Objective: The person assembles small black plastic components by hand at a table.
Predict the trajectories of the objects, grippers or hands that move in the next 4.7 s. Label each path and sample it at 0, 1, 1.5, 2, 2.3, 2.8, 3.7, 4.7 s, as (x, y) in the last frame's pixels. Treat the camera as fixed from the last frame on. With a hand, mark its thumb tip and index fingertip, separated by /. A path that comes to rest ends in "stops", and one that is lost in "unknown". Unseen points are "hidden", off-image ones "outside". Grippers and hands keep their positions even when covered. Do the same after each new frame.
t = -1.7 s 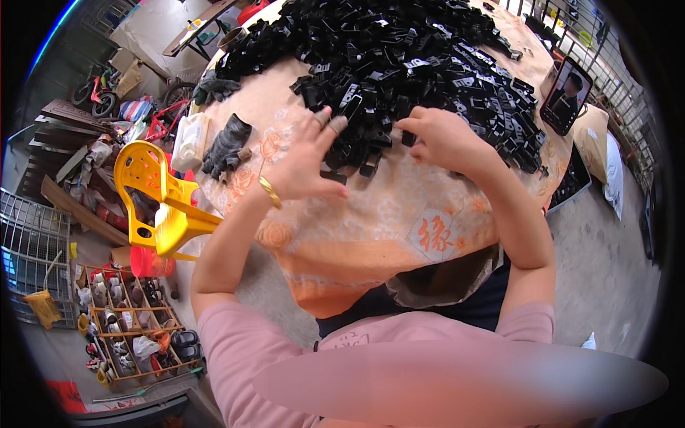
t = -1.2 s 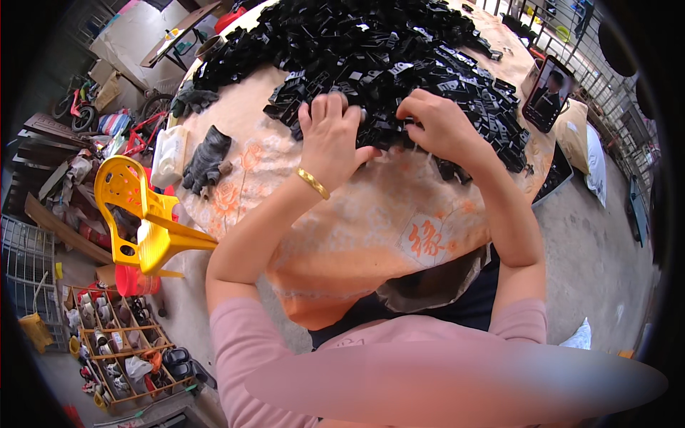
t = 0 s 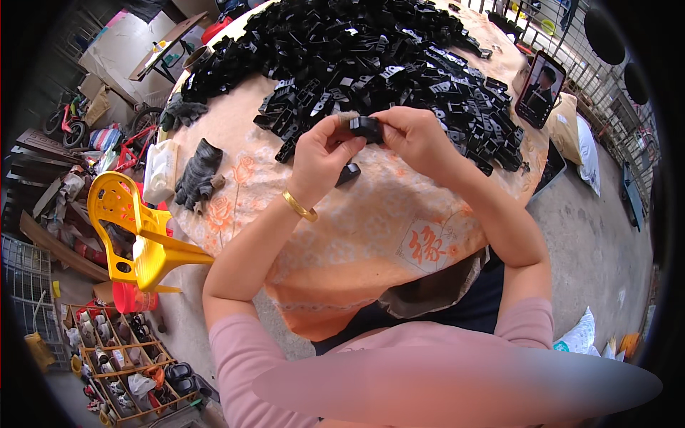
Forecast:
black plastic clip: (365, 128) (408, 232) (427, 221) stops
black plastic clip: hidden hidden hidden (353, 123) (351, 116) (360, 133) (375, 141) (404, 222)
left hand: (361, 142)/(356, 117) (400, 227)/(405, 199) (352, 155)/(348, 136) (346, 135)/(347, 117) (352, 129)/(352, 112) (341, 132)/(363, 124) (353, 143)/(358, 131) (341, 166)/(340, 150)
right hand: (382, 126)/(369, 123) (425, 136)/(411, 130) (411, 142)/(390, 136) (382, 132)/(371, 110) (379, 119)/(370, 91) (380, 137)/(367, 114) (368, 152)/(357, 129) (393, 151)/(384, 131)

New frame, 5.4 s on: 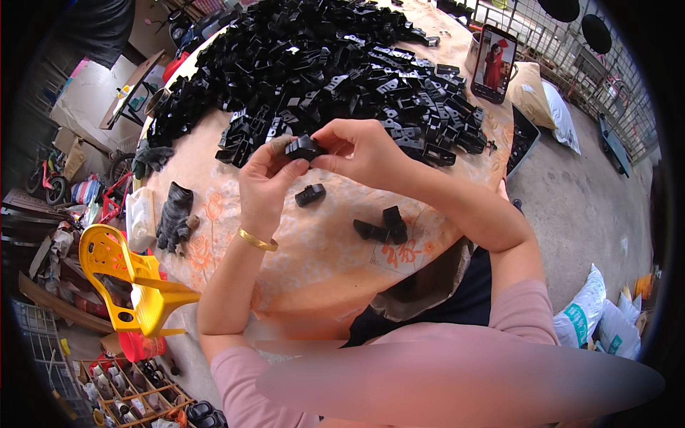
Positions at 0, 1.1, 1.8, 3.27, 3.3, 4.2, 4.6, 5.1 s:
black plastic clip: (303, 148) (340, 245) stops
black plastic clip: (310, 195) (314, 190) (294, 149) (310, 153) (308, 154) (356, 207) stops
black plastic clip: hidden hidden hidden hidden hidden (271, 167) (300, 144) (303, 149)
left hand: (302, 162)/(294, 137) (322, 196)/(314, 174) (308, 159)/(300, 139) (312, 163)/(301, 129) (310, 164)/(299, 130) (274, 178)/(278, 158) (290, 148)/(299, 133) (296, 157)/(295, 138)
right hand: (317, 164)/(314, 146) (347, 141)/(330, 117) (329, 154)/(301, 126) (319, 167)/(304, 141) (320, 168)/(305, 142) (336, 169)/(332, 148) (314, 150)/(322, 135) (314, 158)/(317, 142)

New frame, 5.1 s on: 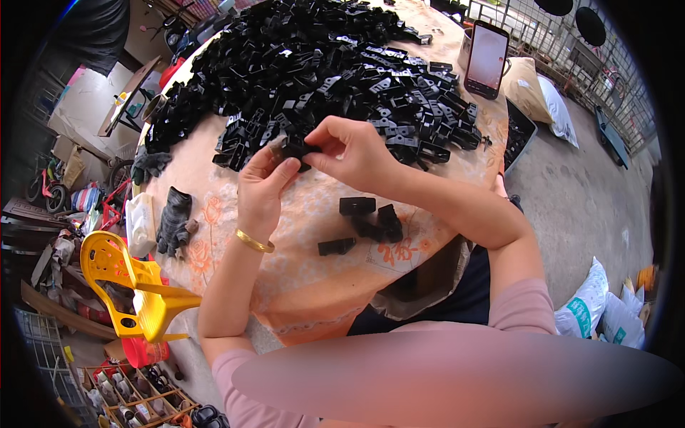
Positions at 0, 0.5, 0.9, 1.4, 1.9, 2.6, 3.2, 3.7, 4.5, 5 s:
black plastic clip: (296, 151) (301, 164) (376, 204) stops
black plastic clip: hidden hidden (288, 173) (293, 151) (298, 172) (312, 170) (320, 203) (326, 230) stops
black plastic clip: hidden hidden hidden hidden hidden hidden hidden (279, 152) (297, 157) (299, 172)
left hand: (291, 159)/(289, 140) (313, 173)/(310, 150) (305, 184)/(296, 169) (291, 159)/(288, 135) (285, 153)/(304, 153) (317, 175)/(317, 153) (339, 208)/(335, 184) (296, 152)/(277, 139) (301, 160)/(311, 156) (303, 160)/(319, 159)
right hand: (308, 159)/(310, 144) (331, 106)/(327, 95) (337, 149)/(338, 137) (316, 162)/(312, 148) (323, 166)/(304, 157) (325, 179)/(304, 146) (319, 169)/(310, 152) (327, 149)/(321, 130) (316, 154)/(300, 139) (319, 176)/(293, 140)

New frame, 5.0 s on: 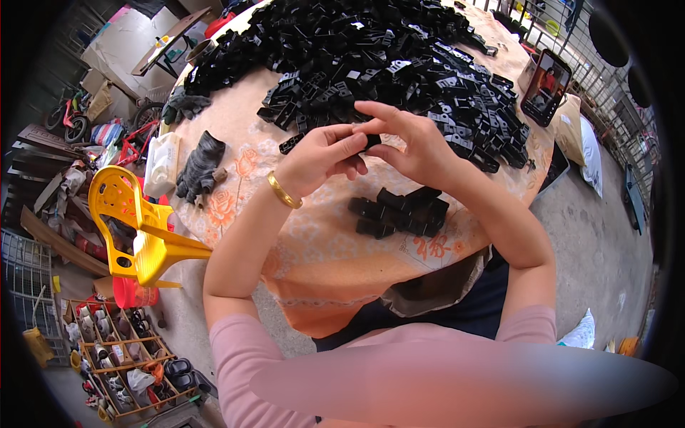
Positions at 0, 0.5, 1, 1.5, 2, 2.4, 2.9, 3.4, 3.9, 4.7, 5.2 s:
black plastic clip: (366, 142) (394, 186) (394, 186) (394, 186) (394, 186) (394, 186) (394, 186) hidden hidden hidden hidden
black plastic clip: hidden hidden (371, 137) (355, 130) (366, 124) (366, 124) (365, 145) hidden hidden hidden hidden
black plastic clip: hidden hidden hidden hidden hidden hidden hidden hidden (336, 127) (358, 117) (357, 121)
left hand: (361, 133)/(375, 137) (382, 183)/(387, 155) (298, 116)/(294, 98) (361, 151)/(359, 117) (360, 136)/(355, 104) (363, 136)/(358, 109) (369, 141)/(370, 119) (385, 172)/(385, 152) (342, 129)/(336, 120) (346, 118)/(346, 106) (358, 123)/(354, 102)
right hand: (372, 153)/(358, 110) (373, 144)/(363, 127) (376, 147)/(374, 127) (368, 139)/(370, 121) (371, 135)/(374, 98) (376, 132)/(378, 94) (389, 98)/(393, 75) (370, 139)/(364, 122) (380, 127)/(380, 108) (373, 126)/(369, 103) (371, 138)/(367, 109)

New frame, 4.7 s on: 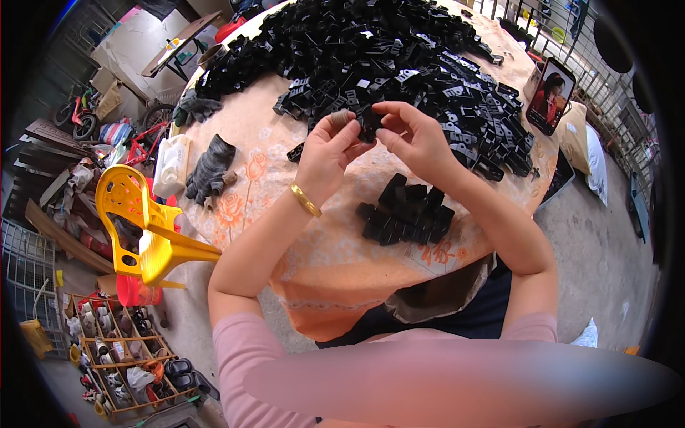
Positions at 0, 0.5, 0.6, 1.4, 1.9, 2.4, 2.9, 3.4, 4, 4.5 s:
black plastic clip: (367, 124) (366, 128) (361, 131) (373, 179) stops
black plastic clip: hidden hidden hidden hidden (339, 114) (354, 115) (365, 122) (363, 120) (354, 132) hidden
left hand: (355, 125)/(355, 113) (366, 130)/(362, 109) (367, 129)/(363, 112) (331, 148)/(319, 120) (346, 122)/(346, 104) (351, 119)/(352, 114) (353, 132)/(364, 116) (358, 132)/(355, 112) (365, 134)/(359, 111) (354, 164)/(352, 157)
right hand: (381, 133)/(377, 111) (379, 145)/(376, 116) (375, 151)/(371, 123) (378, 162)/(373, 146) (390, 145)/(389, 125) (382, 136)/(366, 112) (382, 127)/(372, 106) (374, 132)/(375, 116) (372, 149)/(372, 130) (395, 150)/(373, 142)

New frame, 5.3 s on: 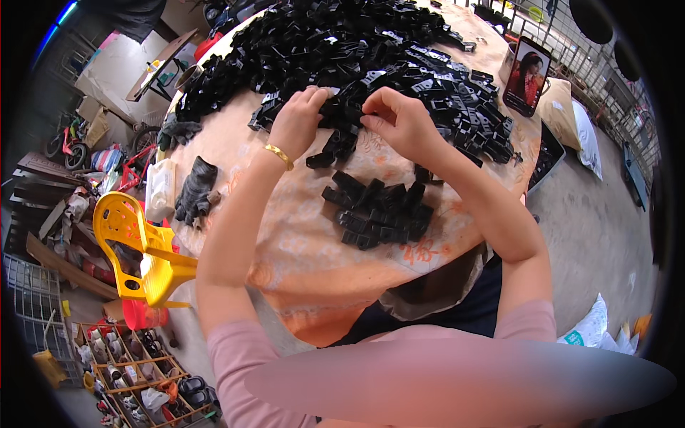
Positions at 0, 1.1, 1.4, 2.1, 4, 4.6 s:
black plastic clip: (330, 106) (355, 107) (353, 108) hidden hidden hidden
left hand: (321, 115)/(330, 96) (344, 110)/(347, 100) (351, 112)/(348, 95) (376, 190)/(375, 168) (345, 118)/(339, 92) (347, 121)/(338, 89)
right hand: (363, 122)/(367, 110) (365, 110)/(366, 95) (358, 123)/(361, 100) (369, 134)/(351, 123) (353, 116)/(347, 107) (358, 132)/(351, 109)

